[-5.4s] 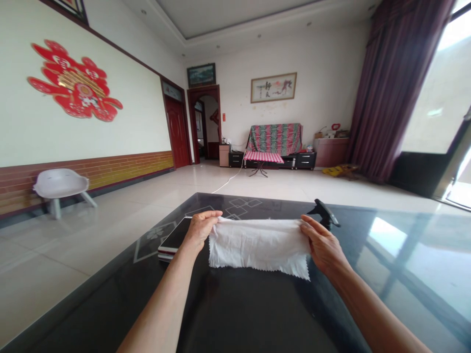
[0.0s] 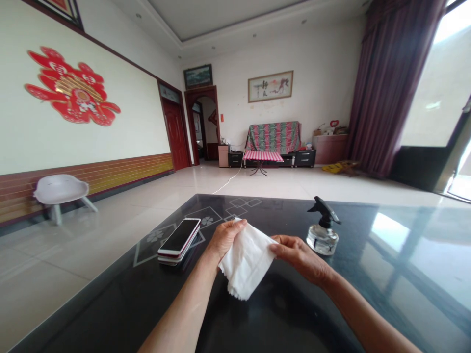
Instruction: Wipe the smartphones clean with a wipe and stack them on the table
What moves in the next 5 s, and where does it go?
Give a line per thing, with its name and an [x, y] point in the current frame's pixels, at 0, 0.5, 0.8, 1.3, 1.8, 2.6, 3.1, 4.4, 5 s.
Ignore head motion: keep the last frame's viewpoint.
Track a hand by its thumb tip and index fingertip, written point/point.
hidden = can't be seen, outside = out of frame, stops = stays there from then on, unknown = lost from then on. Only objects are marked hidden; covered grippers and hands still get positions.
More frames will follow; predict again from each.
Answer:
white wipe: [247, 259] [265, 250] [269, 245] [264, 250] [271, 244] [266, 260] [269, 260] [265, 266] [269, 246]
left hand: [247, 221]/[245, 230] [247, 228]/[246, 228] [254, 238]/[254, 228] [253, 237]/[242, 218] [261, 236]/[255, 222] [258, 230]/[265, 225] [262, 232]/[271, 223] [262, 228]/[266, 226] [253, 242]/[254, 235]
right hand: [272, 245]/[270, 248] [282, 231]/[283, 224] [285, 225]/[285, 215] [274, 235]/[263, 231] [277, 229]/[273, 229] [273, 240]/[262, 235] [275, 232]/[263, 235] [270, 233]/[267, 240] [278, 225]/[279, 228]

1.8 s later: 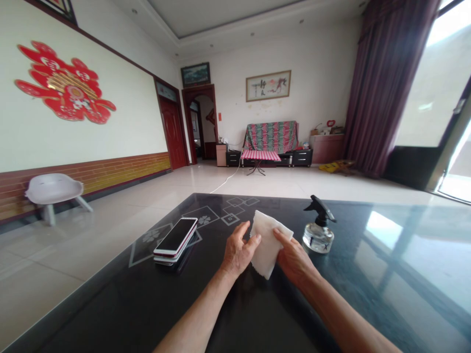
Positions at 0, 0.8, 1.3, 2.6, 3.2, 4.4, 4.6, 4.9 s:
white wipe: [268, 243] [263, 259] [265, 259] [261, 264] [265, 245] [259, 243] stops
left hand: [257, 235]/[252, 221] [255, 229]/[262, 224] [259, 231]/[267, 221] [258, 227]/[262, 225] [249, 240]/[251, 234] [246, 234]/[247, 222] [245, 238]/[247, 226] [242, 236]/[246, 235]
right hand: [273, 228]/[269, 228] [270, 238]/[258, 234] [271, 230]/[260, 234] [266, 231]/[263, 239] [274, 224]/[275, 227] [268, 237]/[267, 224] [267, 239]/[267, 223] [269, 238]/[266, 232]

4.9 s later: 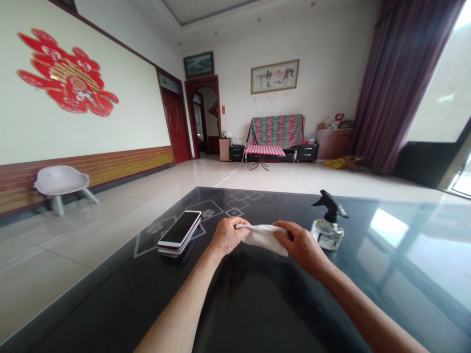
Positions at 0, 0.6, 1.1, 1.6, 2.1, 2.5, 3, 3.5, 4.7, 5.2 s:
white wipe: [263, 238] [261, 236] [260, 239] [260, 237] [263, 232] [250, 233] [255, 238] [269, 227] [261, 217] [258, 215]
clear spray bottle with black trigger: [328, 224] [328, 224] [328, 224] [328, 224] [328, 224] [328, 224] [328, 224] [325, 226] [297, 254] [300, 258]
left hand: [248, 230]/[251, 230] [252, 228]/[248, 229] [252, 230]/[252, 228] [252, 232]/[252, 230] [256, 229]/[257, 229] [245, 228]/[244, 226] [249, 230]/[248, 227] [263, 217]/[263, 216] [255, 213]/[258, 209] [250, 211]/[253, 210]
right hand: [275, 233]/[273, 227] [277, 227]/[272, 221] [277, 234]/[273, 225] [275, 241]/[269, 232] [270, 239]/[268, 237] [291, 224]/[293, 217] [330, 226]/[339, 206] [316, 217]/[312, 201] [278, 232]/[272, 234] [278, 234]/[272, 235]

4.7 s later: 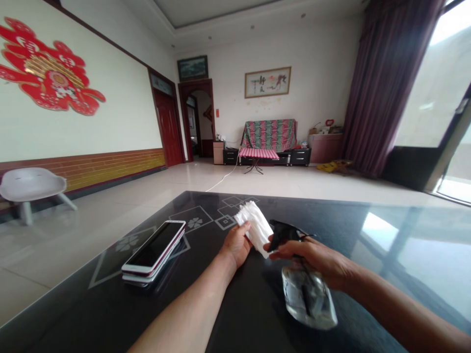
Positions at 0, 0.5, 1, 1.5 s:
white wipe: [256, 227] [252, 225] [258, 229] [263, 235]
left hand: [250, 222]/[252, 218] [243, 220]/[246, 218] [250, 221]/[253, 220] [258, 226]/[261, 224]
right hand: [279, 249]/[270, 250] [279, 253]/[270, 252] [283, 246]/[274, 246] [285, 241]/[273, 238]

